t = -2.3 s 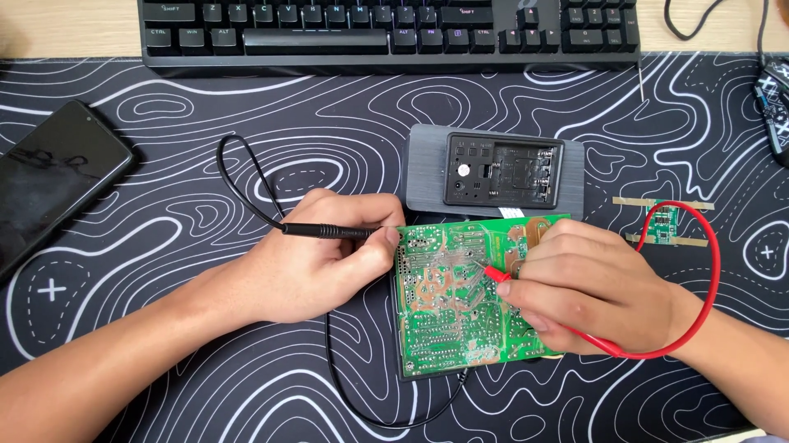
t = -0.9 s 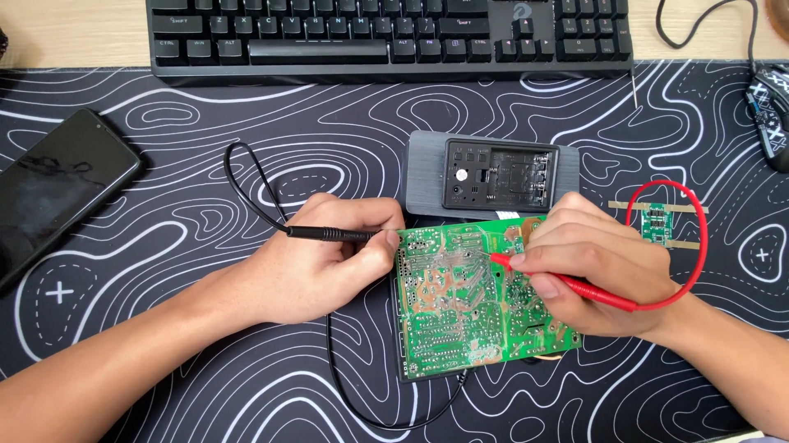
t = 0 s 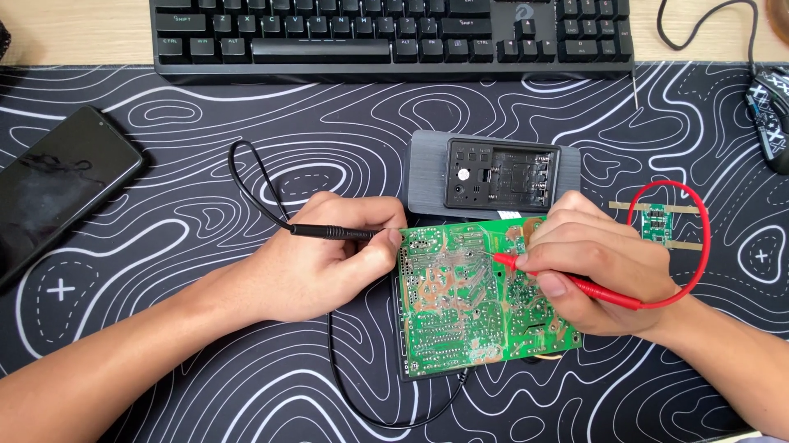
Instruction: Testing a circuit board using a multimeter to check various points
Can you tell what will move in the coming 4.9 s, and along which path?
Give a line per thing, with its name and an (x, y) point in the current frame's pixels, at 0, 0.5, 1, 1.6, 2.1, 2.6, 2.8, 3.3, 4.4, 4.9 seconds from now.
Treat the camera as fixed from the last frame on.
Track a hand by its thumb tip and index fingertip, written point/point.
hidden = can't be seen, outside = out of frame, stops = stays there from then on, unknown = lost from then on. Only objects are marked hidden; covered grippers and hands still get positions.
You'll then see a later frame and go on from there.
red multimeter probe: (567, 281) (576, 270) (576, 268) (578, 270) (604, 240) (617, 235) (619, 233) (605, 237) (619, 247) (619, 253)
right hand: (541, 275)/(524, 266) (556, 262)/(532, 257) (558, 266)/(537, 254) (558, 267)/(538, 256) (587, 224)/(559, 228) (595, 215)/(568, 225) (597, 214)/(573, 226) (586, 220)/(558, 225) (591, 230)/(568, 243) (589, 237)/(568, 251)

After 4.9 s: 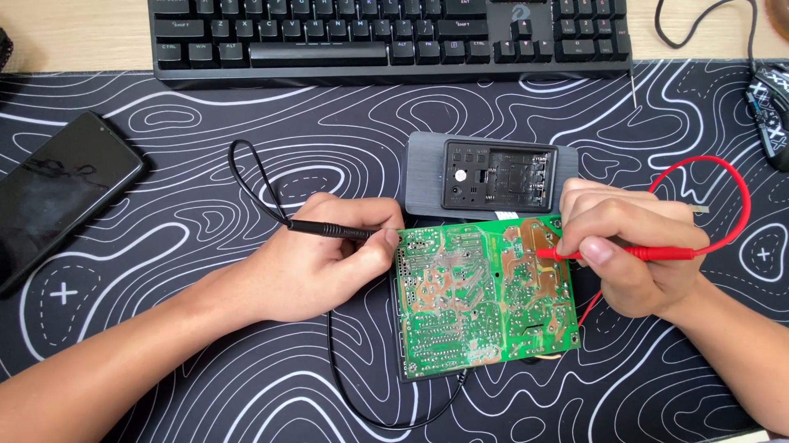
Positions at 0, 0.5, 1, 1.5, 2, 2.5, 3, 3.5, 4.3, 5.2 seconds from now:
red multimeter probe: (614, 253) (614, 248) (612, 259) (614, 252) (611, 262) (608, 269) (611, 258) (612, 259) (608, 274) (598, 281)
right hand: (584, 237)/(563, 252) (587, 230)/(564, 246) (583, 244)/(560, 259) (585, 233)/(563, 249) (581, 246)/(561, 260) (579, 254)/(558, 267) (583, 239)/(562, 249) (583, 238)/(561, 250) (578, 253)/(560, 264) (567, 263)/(548, 273)

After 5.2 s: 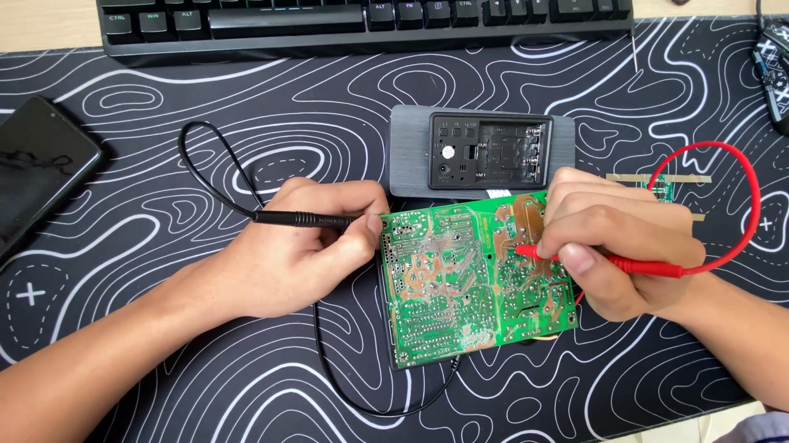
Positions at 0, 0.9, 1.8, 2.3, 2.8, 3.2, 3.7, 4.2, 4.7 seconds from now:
red multimeter probe: (599, 261) (602, 251) (591, 260) (593, 275) (589, 297) (584, 301) (581, 301) (582, 290) (583, 279)
black multimeter probe: (312, 220) (312, 220) (312, 220) (312, 220) (309, 220) (308, 220) (314, 219) (323, 235) (316, 218)
right hand: (566, 243)/(545, 253) (572, 228)/(550, 240) (564, 244)/(540, 250) (563, 261)/(542, 267) (554, 289)/(535, 294) (550, 293)/(533, 298) (549, 295)/(526, 297) (554, 279)/(533, 287) (555, 265)/(530, 273)

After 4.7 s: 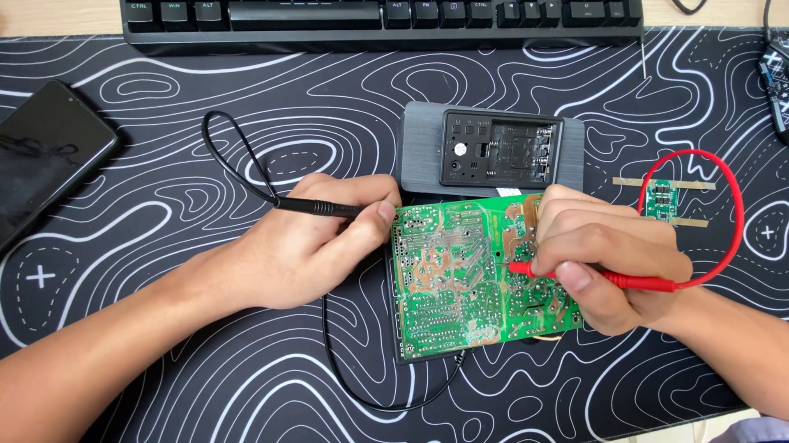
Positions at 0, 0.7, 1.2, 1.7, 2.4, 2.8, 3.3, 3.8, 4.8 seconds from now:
red multimeter probe: (590, 277) (579, 265) (580, 263) (579, 274) (582, 276) (585, 273) (580, 279) (579, 283) (577, 286)
right hand: (564, 262)/(538, 271) (555, 255)/(529, 250) (559, 251)/(534, 248) (559, 264)/(533, 258) (562, 263)/(536, 264) (565, 257)/(541, 259) (561, 265)/(537, 267) (559, 270)/(533, 270) (556, 274)/(531, 272)

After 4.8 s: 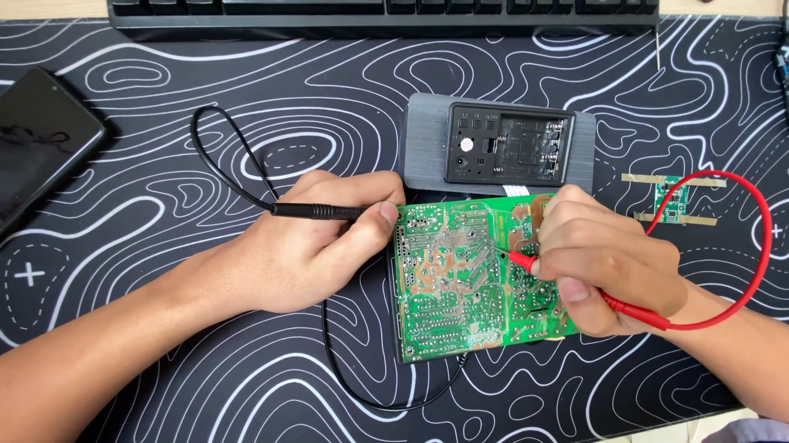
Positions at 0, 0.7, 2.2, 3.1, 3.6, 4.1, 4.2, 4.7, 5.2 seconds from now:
red multimeter probe: (587, 290) (585, 292) (591, 285) (601, 271) (596, 276) (586, 248) (581, 247) (576, 238) (566, 238)
right hand: (566, 278)/(538, 274) (562, 279)/(536, 275) (569, 273)/(541, 271) (578, 260)/(549, 255) (571, 266)/(545, 263) (559, 237)/(541, 228) (556, 235)/(537, 229) (554, 228)/(536, 220) (539, 227)/(520, 221)

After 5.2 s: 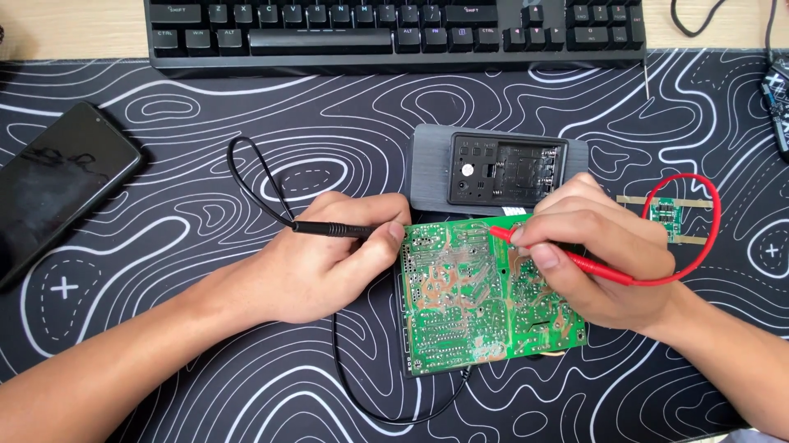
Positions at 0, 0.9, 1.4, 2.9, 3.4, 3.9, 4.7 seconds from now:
red multimeter probe: (561, 255) (565, 279) stops
black multimeter probe: (341, 230) (343, 229) (342, 223) (342, 229) (341, 238) (344, 227) (334, 211)
left hand: (401, 226)/(374, 256) (402, 226)/(375, 253) (401, 223)/(370, 256) (399, 218)/(383, 250) (402, 227)/(387, 250) (403, 218)/(381, 250) (398, 196)/(347, 251)
right hand: (536, 244)/(518, 239) (539, 274)/(522, 261) (538, 274)/(521, 264) (544, 278)/(520, 267) stops

